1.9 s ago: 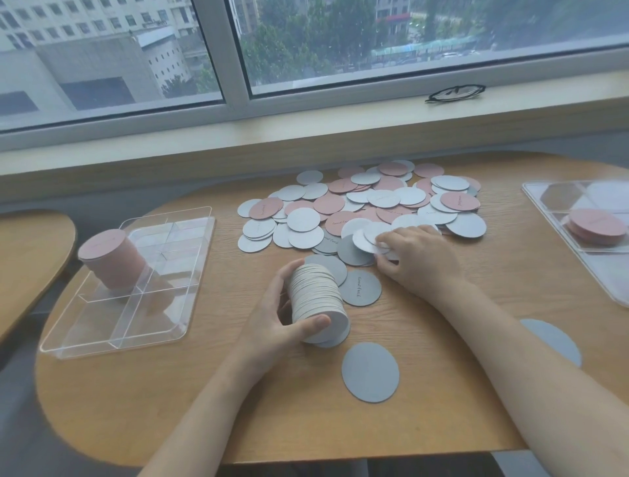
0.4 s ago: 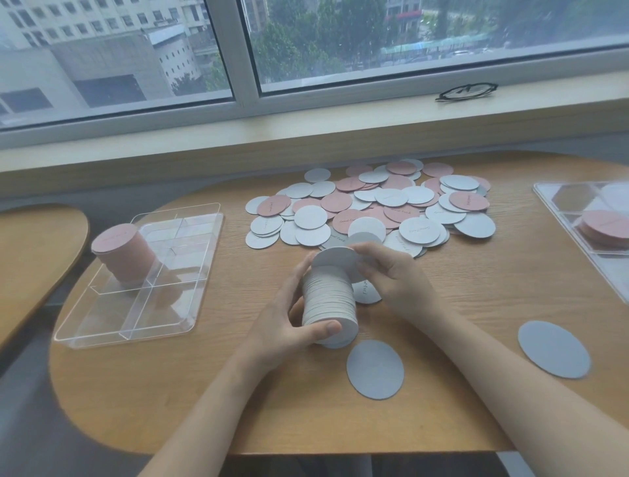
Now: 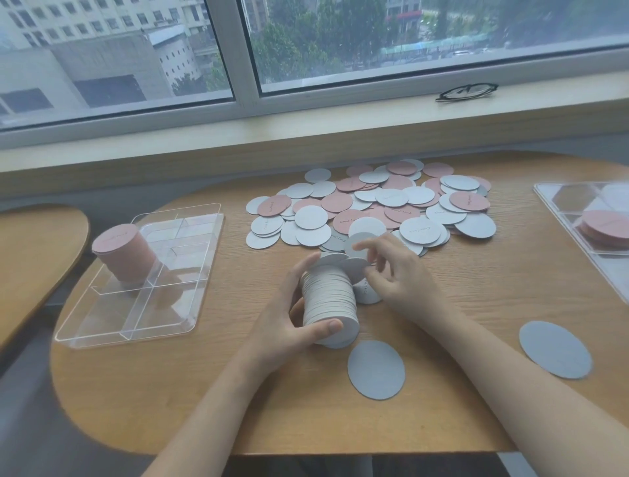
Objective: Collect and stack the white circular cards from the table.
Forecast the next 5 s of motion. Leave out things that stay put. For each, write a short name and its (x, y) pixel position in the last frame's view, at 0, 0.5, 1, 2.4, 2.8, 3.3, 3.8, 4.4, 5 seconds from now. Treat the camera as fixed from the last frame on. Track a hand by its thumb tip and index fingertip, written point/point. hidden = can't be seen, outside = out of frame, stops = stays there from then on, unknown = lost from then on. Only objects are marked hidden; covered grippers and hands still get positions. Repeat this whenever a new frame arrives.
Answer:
white circular card: (420, 230) (420, 230) (420, 230) (371, 250) (343, 268) hidden hidden hidden hidden
left hand: (341, 325)/(323, 257) (343, 325)/(322, 258) (350, 322)/(318, 252) (346, 340)/(321, 257) (355, 341)/(322, 256) (356, 331)/(311, 253) (353, 340)/(318, 258) stops
right hand: (368, 269)/(354, 249) (362, 274)/(339, 256) (370, 279)/(343, 247) (386, 243)/(376, 240) (360, 264)/(347, 258) (339, 291)/(333, 245) (370, 245)/(363, 229) (400, 259)/(405, 227) (411, 254)/(412, 220)

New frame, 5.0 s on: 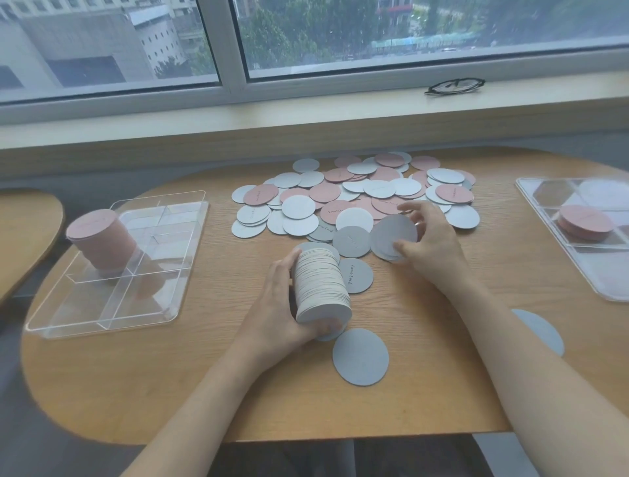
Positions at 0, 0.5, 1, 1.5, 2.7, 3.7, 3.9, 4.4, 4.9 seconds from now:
white circular card: (394, 238) (352, 243) (351, 241) hidden hidden hidden hidden hidden hidden
white circular card: hidden (405, 229) (405, 229) (405, 229) (390, 229) hidden hidden hidden hidden
white circular card: (462, 216) (462, 216) (462, 216) (462, 216) (462, 216) (462, 216) (462, 216) (459, 216) (439, 210)
right hand: (397, 244)/(399, 210) (352, 252)/(355, 242) (362, 243)/(359, 224) (326, 283)/(319, 233) (407, 219)/(405, 224) (315, 287)/(305, 239) (338, 252)/(332, 227) (436, 222)/(444, 200) (451, 207)/(448, 203)

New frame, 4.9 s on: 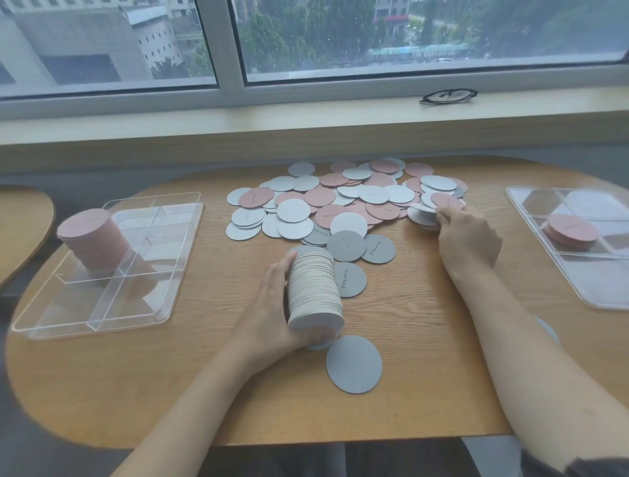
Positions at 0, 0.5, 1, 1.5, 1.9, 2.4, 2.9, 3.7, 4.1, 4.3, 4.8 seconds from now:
white circular card: (431, 216) (357, 242) (316, 256) hidden hidden hidden hidden hidden hidden hidden hidden
white circular card: (348, 224) (348, 224) (348, 224) (348, 224) (348, 224) (348, 224) (348, 224) (346, 225) (350, 220) (349, 220) (340, 241)
left hand: (335, 337)/(299, 248) (330, 341)/(302, 250) (332, 347)/(306, 250) (336, 334)/(289, 244) (333, 331)/(293, 244) (335, 334)/(289, 242) (326, 330)/(295, 247) stops
right hand: (444, 213)/(441, 210) (365, 227)/(373, 239) (325, 252)/(322, 262) (310, 289)/(310, 240) (306, 290)/(304, 237) (298, 320)/(305, 243) (318, 311)/(309, 244) (351, 224)/(358, 211) (366, 215)/(366, 209) (367, 214)/(369, 208) (351, 236)/(351, 229)

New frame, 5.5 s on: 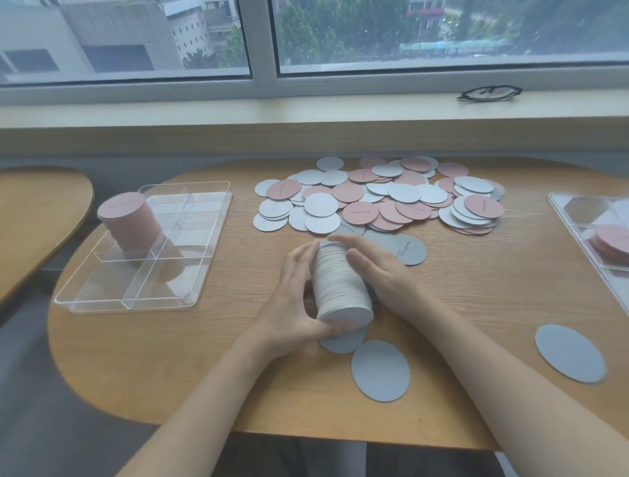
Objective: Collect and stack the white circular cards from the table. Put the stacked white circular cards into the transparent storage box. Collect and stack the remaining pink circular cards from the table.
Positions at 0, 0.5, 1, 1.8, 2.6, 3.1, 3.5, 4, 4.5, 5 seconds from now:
stack of white circular cards: (341, 285) (338, 283) (333, 285) (199, 160) (134, 170) (137, 178) (145, 182) stops
left hand: (351, 330)/(321, 240) (357, 328)/(318, 242) (337, 333)/(310, 245) (180, 155)/(176, 118) (109, 151)/(131, 146) (103, 152)/(113, 166) (134, 151)/(134, 133) (315, 262)/(319, 239) (323, 232)/(328, 217) (366, 225)/(365, 207)
right hand: (345, 251)/(330, 240) (344, 317)/(338, 242) (328, 325)/(334, 245) (216, 158)/(218, 118) (142, 150)/(138, 153) (147, 151)/(156, 158) (195, 173)/(191, 148) (342, 257)/(341, 234) (384, 243)/(383, 232) (390, 219)/(393, 200)

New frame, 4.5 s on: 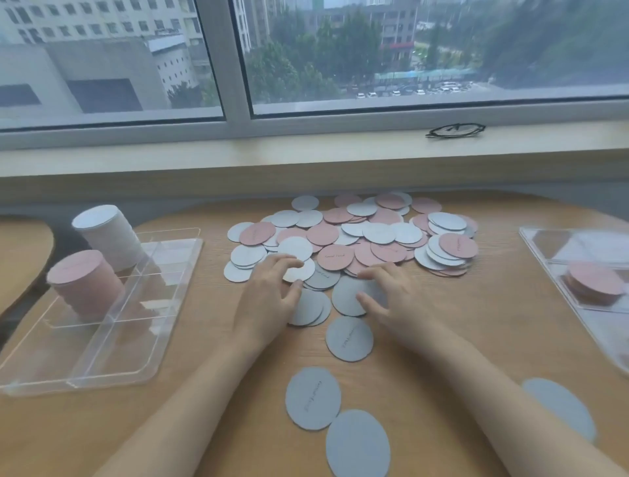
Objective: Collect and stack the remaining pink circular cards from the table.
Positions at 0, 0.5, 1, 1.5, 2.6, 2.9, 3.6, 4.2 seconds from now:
small stack of pink circular cards: (335, 258) (336, 261) (334, 265) (342, 272) (337, 268) (340, 272) (331, 267) (336, 267)
left hand: (298, 282)/(303, 266) (343, 270)/(341, 251) (337, 259)/(343, 259) (337, 264)/(338, 249) (327, 263)/(338, 253) (329, 265)/(342, 246) (322, 262)/(331, 257) (328, 266)/(337, 259)
right hand: (359, 294)/(359, 279) (366, 263)/(369, 242) (383, 247)/(382, 246) (378, 251)/(369, 243) (370, 260)/(367, 262) (377, 248)/(368, 251) (358, 272)/(362, 251) (380, 243)/(380, 256)

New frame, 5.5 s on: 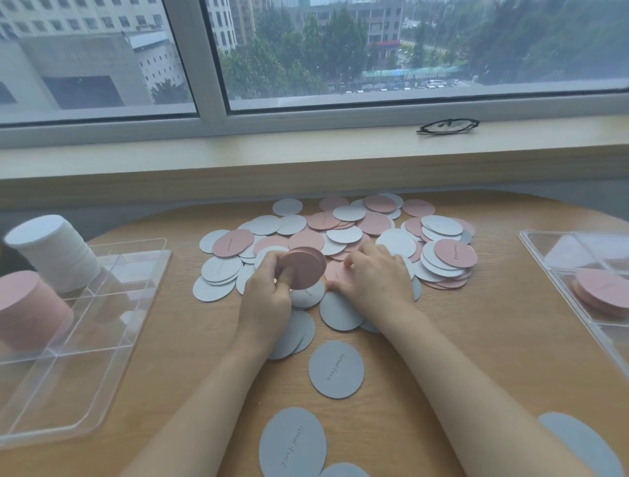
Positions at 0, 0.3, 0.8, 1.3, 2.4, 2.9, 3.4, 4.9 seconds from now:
small stack of pink circular cards: (301, 268) (298, 266) (318, 278) (326, 282) (338, 282) (338, 284) (338, 285) (318, 275)
pink circular card: (455, 253) (455, 253) (455, 253) (455, 253) (452, 252) (440, 254) (403, 257) hidden
left hand: (287, 269)/(298, 261) (284, 268)/(295, 260) (304, 278)/(312, 266) (322, 288)/(322, 264) (329, 290)/(328, 279) (329, 290)/(327, 281) (328, 290)/(328, 282) (240, 239)/(233, 233)
right hand: (324, 278)/(348, 263) (335, 272)/(353, 282) (356, 255)/(349, 249) (362, 276)/(341, 259) (422, 259)/(430, 238) (432, 260)/(442, 252) (408, 248)/(410, 252) (321, 280)/(314, 255)

